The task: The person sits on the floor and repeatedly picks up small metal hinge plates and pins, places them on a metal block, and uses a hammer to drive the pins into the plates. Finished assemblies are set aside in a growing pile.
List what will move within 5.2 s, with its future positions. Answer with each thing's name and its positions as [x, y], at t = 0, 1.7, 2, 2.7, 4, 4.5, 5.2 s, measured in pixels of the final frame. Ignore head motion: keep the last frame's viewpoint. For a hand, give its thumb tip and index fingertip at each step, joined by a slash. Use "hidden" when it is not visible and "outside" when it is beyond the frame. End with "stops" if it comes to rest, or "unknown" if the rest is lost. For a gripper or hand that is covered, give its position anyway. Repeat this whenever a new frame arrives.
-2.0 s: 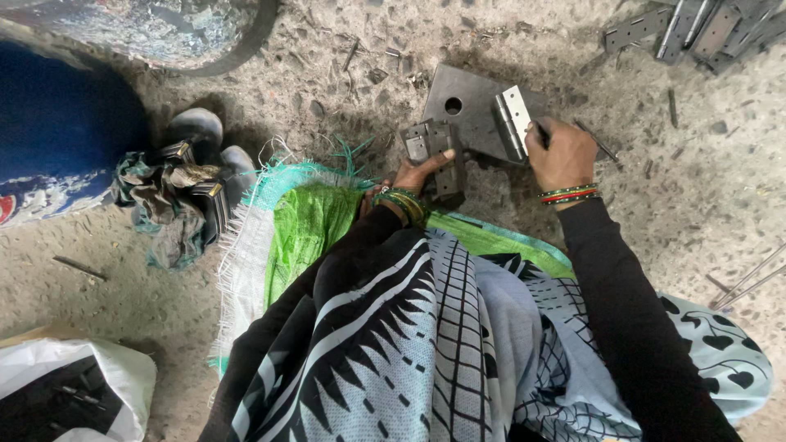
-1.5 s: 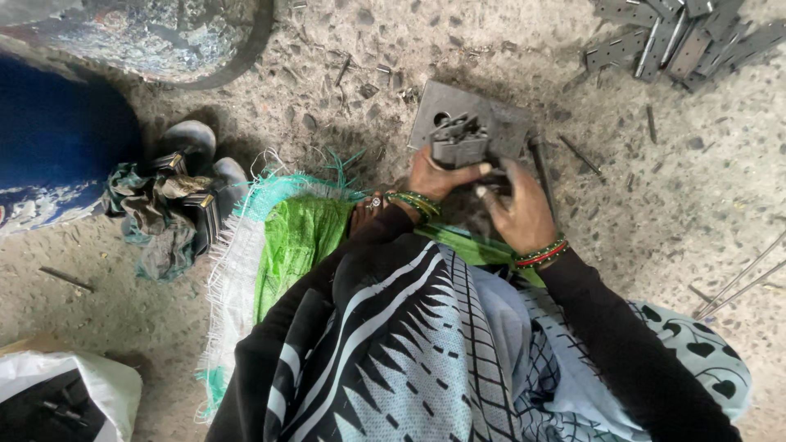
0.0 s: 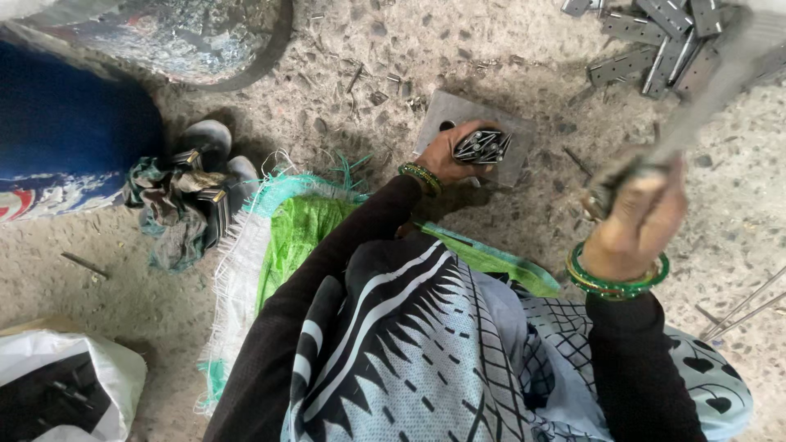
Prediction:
metal hammer: [694, 110] [531, 185] stops
long bent wire hook: [744, 307] [744, 307] [744, 307] outside outside [618, 74] outside
left hand: [486, 174]/[494, 132] [330, 203]/[322, 169] outside [455, 192]/[459, 178] [466, 216]/[470, 206] [461, 215]/[469, 205] [466, 211]/[469, 199]
right hand: [634, 191]/[610, 170] [755, 193]/[774, 201] [767, 284]/[776, 297] outside [650, 33]/[657, 34] [594, 142]/[601, 130] [671, 59]/[672, 67]

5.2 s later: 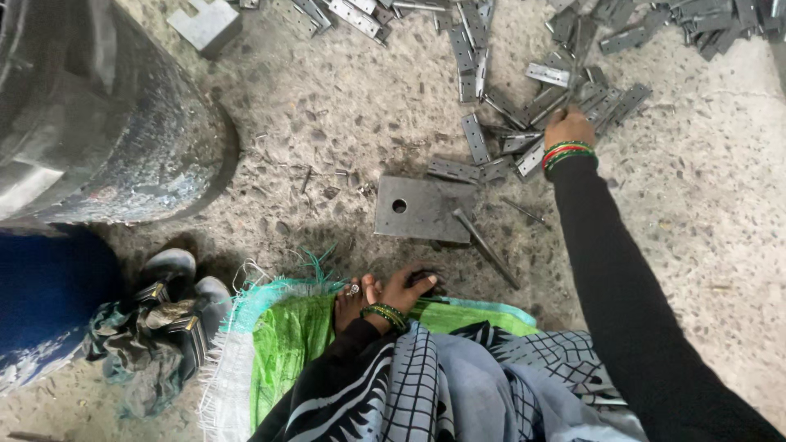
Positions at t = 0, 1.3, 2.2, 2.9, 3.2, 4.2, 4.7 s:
long bent wire hook: [577, 61] [533, 232] [505, 216] [561, 208] stops
left hand: [433, 283]/[434, 270] [430, 274]/[436, 264] [429, 271]/[433, 259] [394, 240]/[431, 252] [398, 240]/[428, 251] [413, 251]/[413, 242] [392, 248]/[398, 248]
right hand: [560, 112]/[564, 116] [527, 286]/[535, 270] [499, 261]/[510, 243] [508, 178]/[525, 174] [476, 170]/[498, 170] [428, 278]/[431, 248] [427, 257]/[427, 253]

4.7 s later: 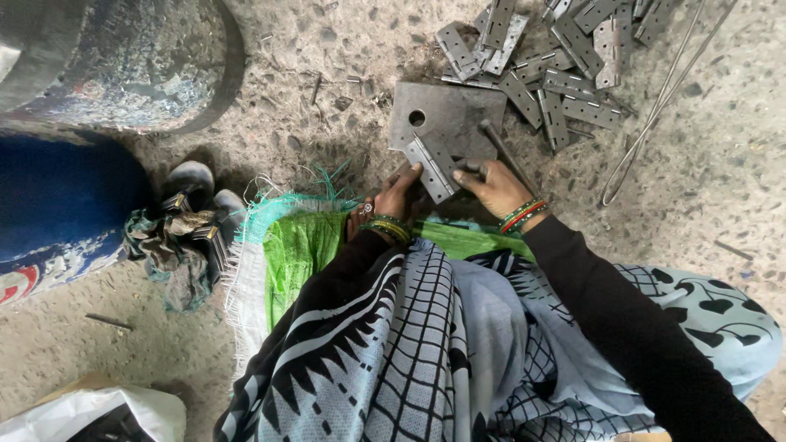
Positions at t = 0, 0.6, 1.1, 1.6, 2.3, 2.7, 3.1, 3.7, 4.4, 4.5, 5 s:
stack of metal hinges: [431, 168] [424, 183] [409, 181] [411, 168] [416, 164] [415, 167] [397, 162] [398, 160] [411, 167] stops
metal hinge: [553, 119] [534, 77] [430, 139] [435, 160] hidden hidden hidden hidden hidden hidden hidden
metal hinge: hidden hidden [557, 121] [557, 121] [558, 111] [547, 72] [421, 133] [424, 154] hidden hidden hidden
metal hinge: [577, 45] [577, 45] [577, 45] [577, 45] [577, 45] [577, 45] [577, 45] [577, 45] [578, 32] [578, 31] [566, 23]
left hand: [414, 166]/[422, 169] [431, 180]/[431, 174] [420, 168]/[414, 174] [429, 163]/[424, 165] [423, 171]/[417, 170] [421, 169]/[420, 168] [408, 161]/[408, 160] [419, 163]/[414, 158] [420, 167]/[415, 163] [426, 168]/[413, 173] [423, 167]/[408, 169]
right hand: [451, 178]/[451, 174] [540, 85]/[546, 68] [446, 159]/[439, 121] [454, 163]/[463, 152] [555, 124]/[584, 99] [566, 86]/[578, 72] [449, 154]/[437, 121] [438, 176]/[449, 158] [543, 52]/[549, 49] [591, 42]/[610, 29] [598, 47]/[608, 18]

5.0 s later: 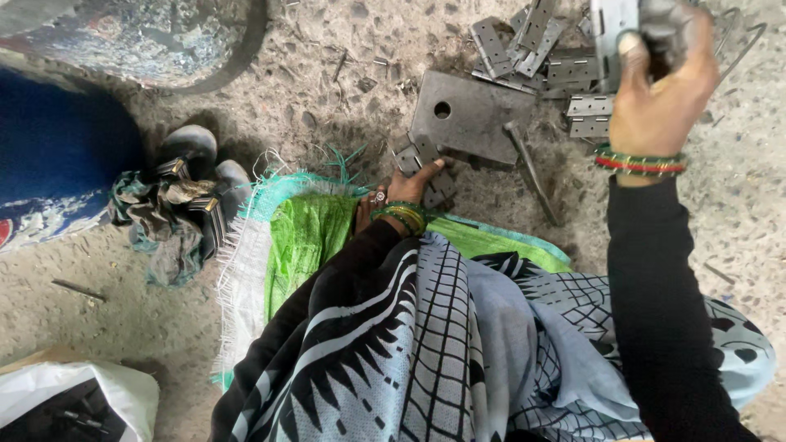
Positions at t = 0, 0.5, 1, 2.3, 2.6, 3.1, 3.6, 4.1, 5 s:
metal hinge: [614, 37] [449, 128] [448, 161] hidden hidden hidden hidden hidden hidden
metal hinge: hidden hidden hidden [515, 10] [459, 120] [464, 132] hidden hidden hidden
left hand: [437, 165]/[417, 166] [435, 163]/[422, 169] [448, 166]/[430, 165] [442, 162]/[428, 164] [436, 155]/[426, 156] [425, 152]/[424, 161] [443, 167]/[442, 165] [447, 163]/[428, 170] [445, 170]/[437, 172]
right hand: [637, 66]/[653, 38] [470, 151]/[476, 125] [462, 178]/[475, 180] [529, 25]/outside [479, 142]/[471, 105] [472, 153]/[493, 137] [564, 86]/[581, 57] [567, 91]/[592, 66] [547, 53]/[561, 60]

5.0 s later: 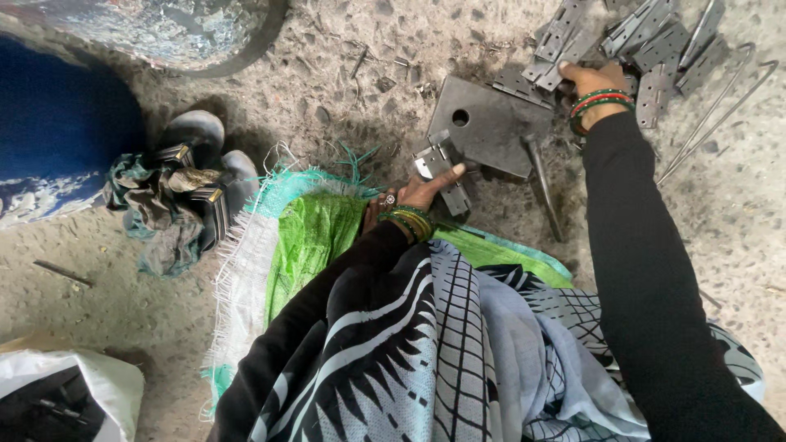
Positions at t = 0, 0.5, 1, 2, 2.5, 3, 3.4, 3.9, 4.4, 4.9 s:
stack of metal hinges: [442, 172] [440, 165] [448, 166] [443, 169] [441, 168] [431, 155] [437, 167] [439, 169] [437, 170] [431, 164]
metal hinge: [565, 61] [447, 151] [460, 166] hidden hidden hidden hidden hidden hidden hidden
metal hinge: hidden [544, 66] [543, 56] [540, 36] [566, 19] [465, 124] [482, 157] [472, 174] [470, 185] [464, 160]
left hand: [459, 171]/[446, 172] [434, 162]/[434, 157] [446, 166]/[445, 161] [458, 170]/[455, 164] [453, 168]/[447, 162] [442, 165]/[436, 155] [447, 165]/[441, 158] [452, 171]/[448, 162] [453, 178]/[447, 168] [446, 165]/[439, 157]
right hand: [564, 64]/[576, 72] [513, 121]/[522, 106] [569, 65]/[580, 50] [536, 70]/[550, 50] [578, 42]/[594, 19] [476, 163]/[488, 128] [483, 164]/[503, 150] [469, 207]/[487, 177] [472, 214]/[478, 191] [507, 175]/[504, 154]

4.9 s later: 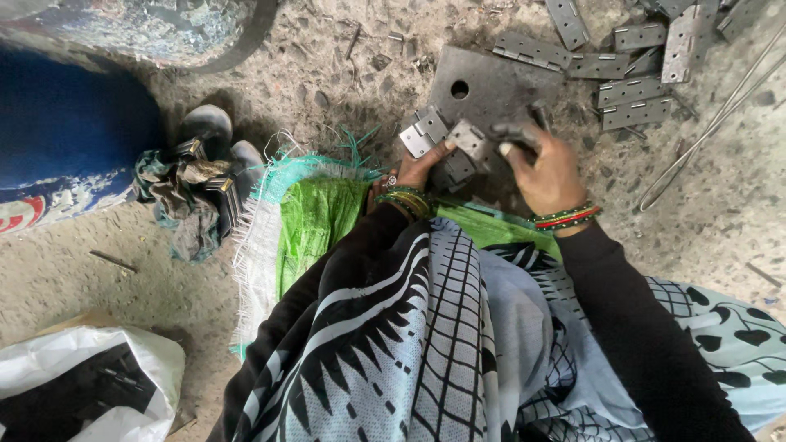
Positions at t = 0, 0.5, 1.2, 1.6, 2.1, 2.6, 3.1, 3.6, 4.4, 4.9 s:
metal hammer: [542, 119] [542, 119] [542, 119] [542, 119] [533, 132] [620, 41] [568, 80] [532, 106] [556, 115] [570, 186]
stack of metal hinges: [436, 145] [433, 148] [436, 153] [432, 142] [478, 103] [487, 108] [484, 109] [485, 109] [435, 107] outside
metal hinge: [468, 139] [492, 125] [488, 142] hidden hidden hidden hidden hidden hidden hidden
left hand: [449, 145]/[445, 137] [449, 148]/[446, 141] [449, 147]/[445, 139] [441, 141]/[440, 141] [494, 132]/[488, 77] [496, 134]/[498, 84] [497, 138]/[498, 88] [495, 137]/[492, 83] [443, 108]/[421, 100] outside
right hand: [507, 150]/[504, 128] [496, 143]/[510, 122] [508, 136]/[513, 148] [437, 193]/[450, 147] [517, 145]/[538, 122] [609, 118]/[621, 98] [558, 158]/[571, 117] [529, 154]/[534, 114] [578, 147]/[599, 150] [594, 167]/[601, 159]

